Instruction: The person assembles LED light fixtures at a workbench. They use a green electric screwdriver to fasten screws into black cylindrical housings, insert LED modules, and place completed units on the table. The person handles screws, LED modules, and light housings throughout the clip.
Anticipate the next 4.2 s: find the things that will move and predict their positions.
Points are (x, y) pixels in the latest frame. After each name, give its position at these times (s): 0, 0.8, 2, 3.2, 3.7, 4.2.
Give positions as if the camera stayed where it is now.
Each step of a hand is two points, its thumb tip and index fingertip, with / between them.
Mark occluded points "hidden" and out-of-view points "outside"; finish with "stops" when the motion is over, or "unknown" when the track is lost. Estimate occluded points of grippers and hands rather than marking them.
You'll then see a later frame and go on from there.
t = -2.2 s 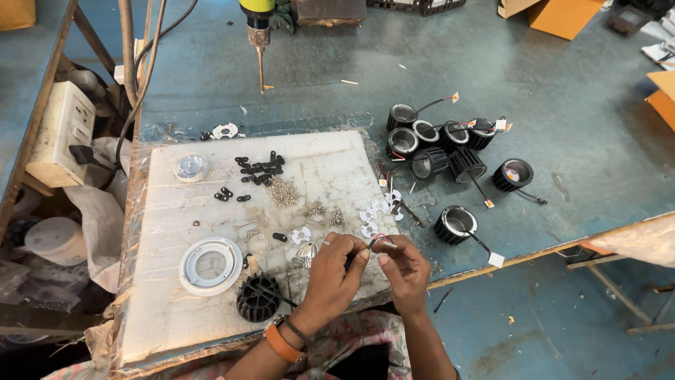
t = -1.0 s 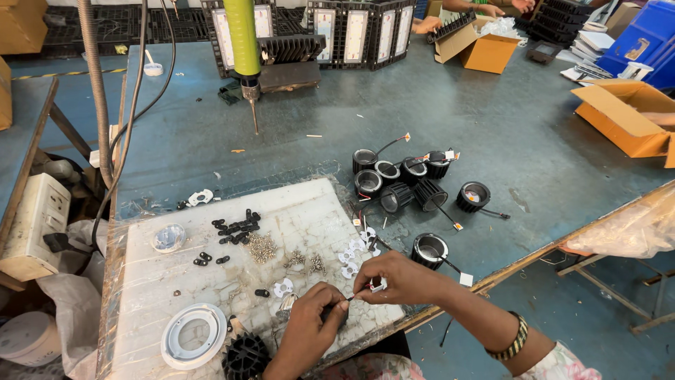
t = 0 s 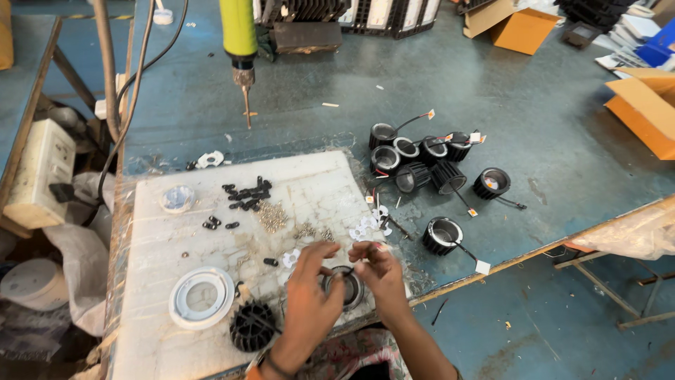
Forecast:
black cylindrical housing with LED lead: (344, 287) (364, 284) (574, 208) (575, 118) stops
left hand: (336, 273)/(336, 247) (251, 347)/(241, 341) unknown
right hand: (356, 266)/(357, 248) (388, 273)/(359, 254) (548, 201)/(597, 201) (548, 153)/(578, 144) (556, 158)/(576, 154) (510, 216)/(511, 209)

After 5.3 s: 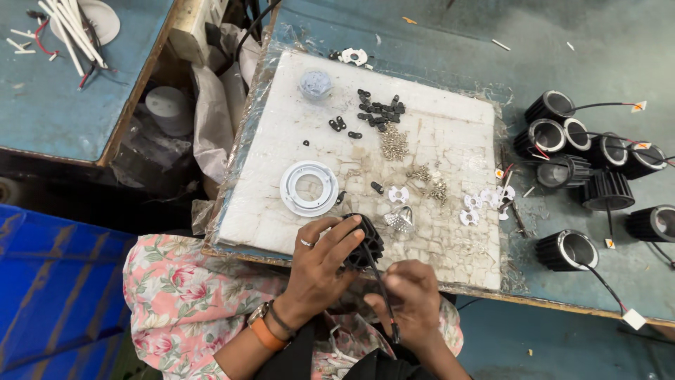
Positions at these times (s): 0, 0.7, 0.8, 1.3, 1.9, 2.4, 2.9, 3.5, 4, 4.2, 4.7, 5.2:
black finned housing with cable: (359, 242) (335, 238) (266, 230) (251, 237) (281, 231) (360, 236) (373, 245) stops
left hand: (357, 268)/(358, 233) (345, 261)/(311, 219) (261, 233)/(252, 199) (208, 230)/(259, 214) (249, 234)/(274, 204) (365, 268)/(351, 214) (378, 269)/(375, 221) (374, 273)/(372, 235) (379, 271)/(375, 240) (377, 274)/(375, 244) (379, 274)/(379, 249) (379, 268)/(380, 250)
right hand: (370, 295)/(391, 278) (376, 292)/(387, 286) (384, 257)/(390, 251) (315, 218)/(310, 199) (326, 245)/(337, 206) (367, 261)/(398, 210) (392, 307)/(397, 291) (387, 308)/(389, 300) (387, 303)/(380, 298) (428, 303)/(423, 288) (397, 182)/(397, 175) (389, 192)/(392, 183)

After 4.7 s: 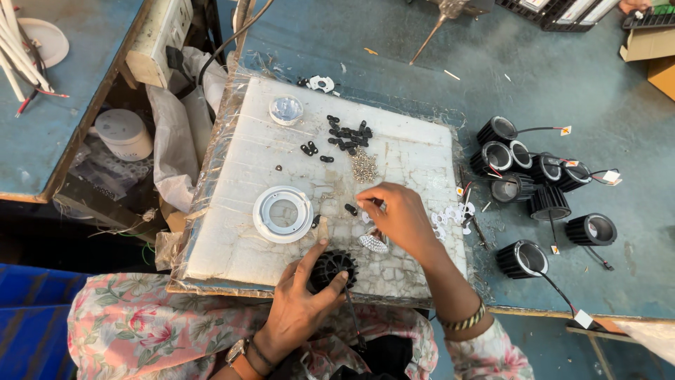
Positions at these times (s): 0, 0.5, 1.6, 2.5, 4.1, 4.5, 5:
green electric screwdriver: (448, 11) (448, 11) (448, 11) hidden hidden (485, 223) (470, 227)
small black cable clamp: (351, 209) (350, 205) (342, 265) (341, 268) hidden hidden hidden
left hand: (344, 300)/(344, 275) (345, 294)/(346, 276) (335, 305)/(345, 279) (340, 291)/(340, 282) (340, 271)/(340, 263) stops
right hand: (359, 205)/(359, 199) (351, 215)/(354, 205) (353, 273)/(344, 250) (351, 273)/(342, 241) unknown

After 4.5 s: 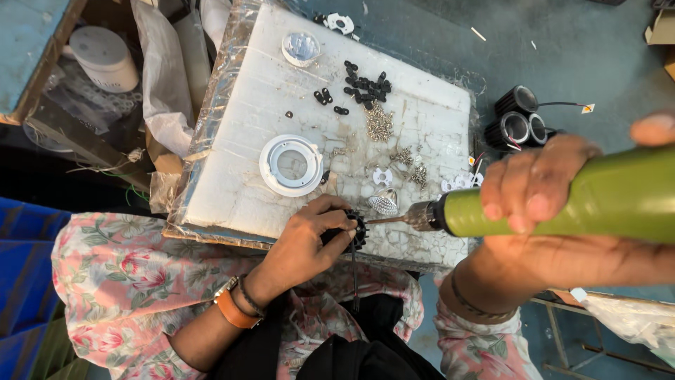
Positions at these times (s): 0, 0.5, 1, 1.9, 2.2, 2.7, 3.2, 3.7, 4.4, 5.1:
green electric screwdriver: (564, 198) (546, 203) (547, 198) (537, 187) (538, 192) (539, 181) (551, 181) (561, 181) (566, 172) (504, 98)
right hand: outside/(577, 195) outside/(559, 188) outside/(569, 164) outside/(551, 145) outside/(548, 148) outside/(517, 141) (666, 245)/(513, 150) (667, 233)/(516, 141) (646, 224)/(504, 148) (618, 139)/(475, 83)

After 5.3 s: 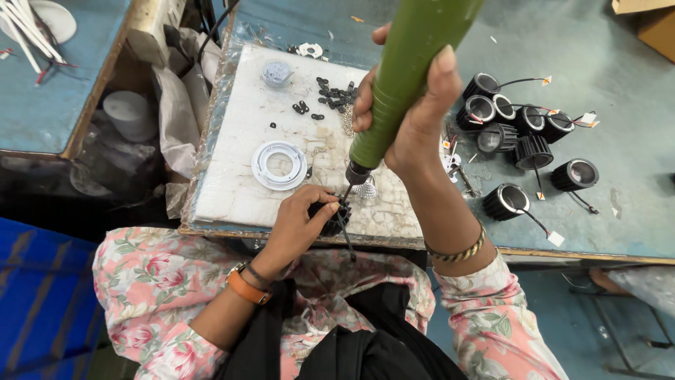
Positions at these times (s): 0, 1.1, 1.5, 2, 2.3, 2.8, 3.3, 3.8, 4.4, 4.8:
green electric screwdriver: (406, 69) (409, 64) (420, 71) (438, 82) (435, 83) (435, 81) (511, 59) (472, 20) (441, 3) outside
left hand: (334, 206)/(331, 200) (336, 205)/(332, 199) (337, 210)/(334, 201) (336, 213)/(331, 203) (337, 212)/(333, 204) (338, 212)/(332, 203) (344, 242)/(331, 200) (343, 234)/(332, 211) (333, 220)/(335, 210) (325, 187)/(321, 169)
right hand: (456, 53)/(376, 50) (459, 36)/(379, 34) (468, 66)/(382, 46) (482, 106)/(387, 88) (485, 109)/(385, 91) (494, 109)/(384, 90) (584, 74)/(473, 53) (495, 40)/(436, 15) (455, 28)/(407, 3) (507, 29)/(437, 2)

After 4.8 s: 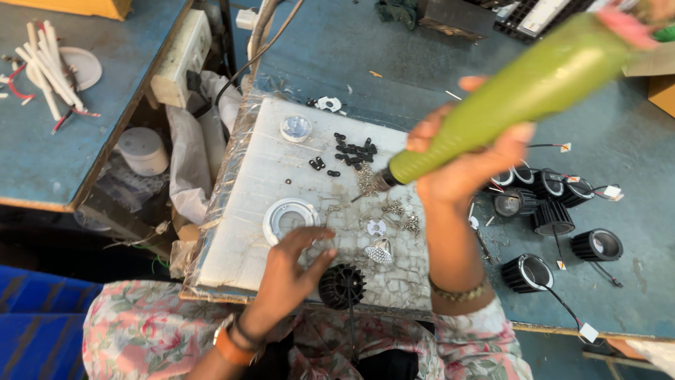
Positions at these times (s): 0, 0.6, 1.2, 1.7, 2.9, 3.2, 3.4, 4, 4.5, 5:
green electric screwdriver: (512, 95) (508, 200) (510, 214) (516, 219) (486, 219) (482, 219) (482, 228) (484, 233) (535, 211) (521, 206)
left hand: (335, 256)/(332, 236) (347, 275)/(342, 264) (352, 282)/(334, 279) (352, 285)/(339, 281) (355, 313)/(345, 278) (347, 307)/(342, 277) (347, 306)/(342, 276) (348, 303)/(343, 274) (348, 309)/(347, 268) (349, 308)/(348, 268)
right hand: (534, 134)/(461, 95) (635, 240)/(531, 170) (629, 246)/(521, 176) (642, 257)/(524, 184) (608, 261)/(475, 191) (602, 254)/(473, 197) (603, 268)/(475, 204) (577, 274)/(443, 219) (616, 247)/(486, 199) (590, 240)/(476, 198)

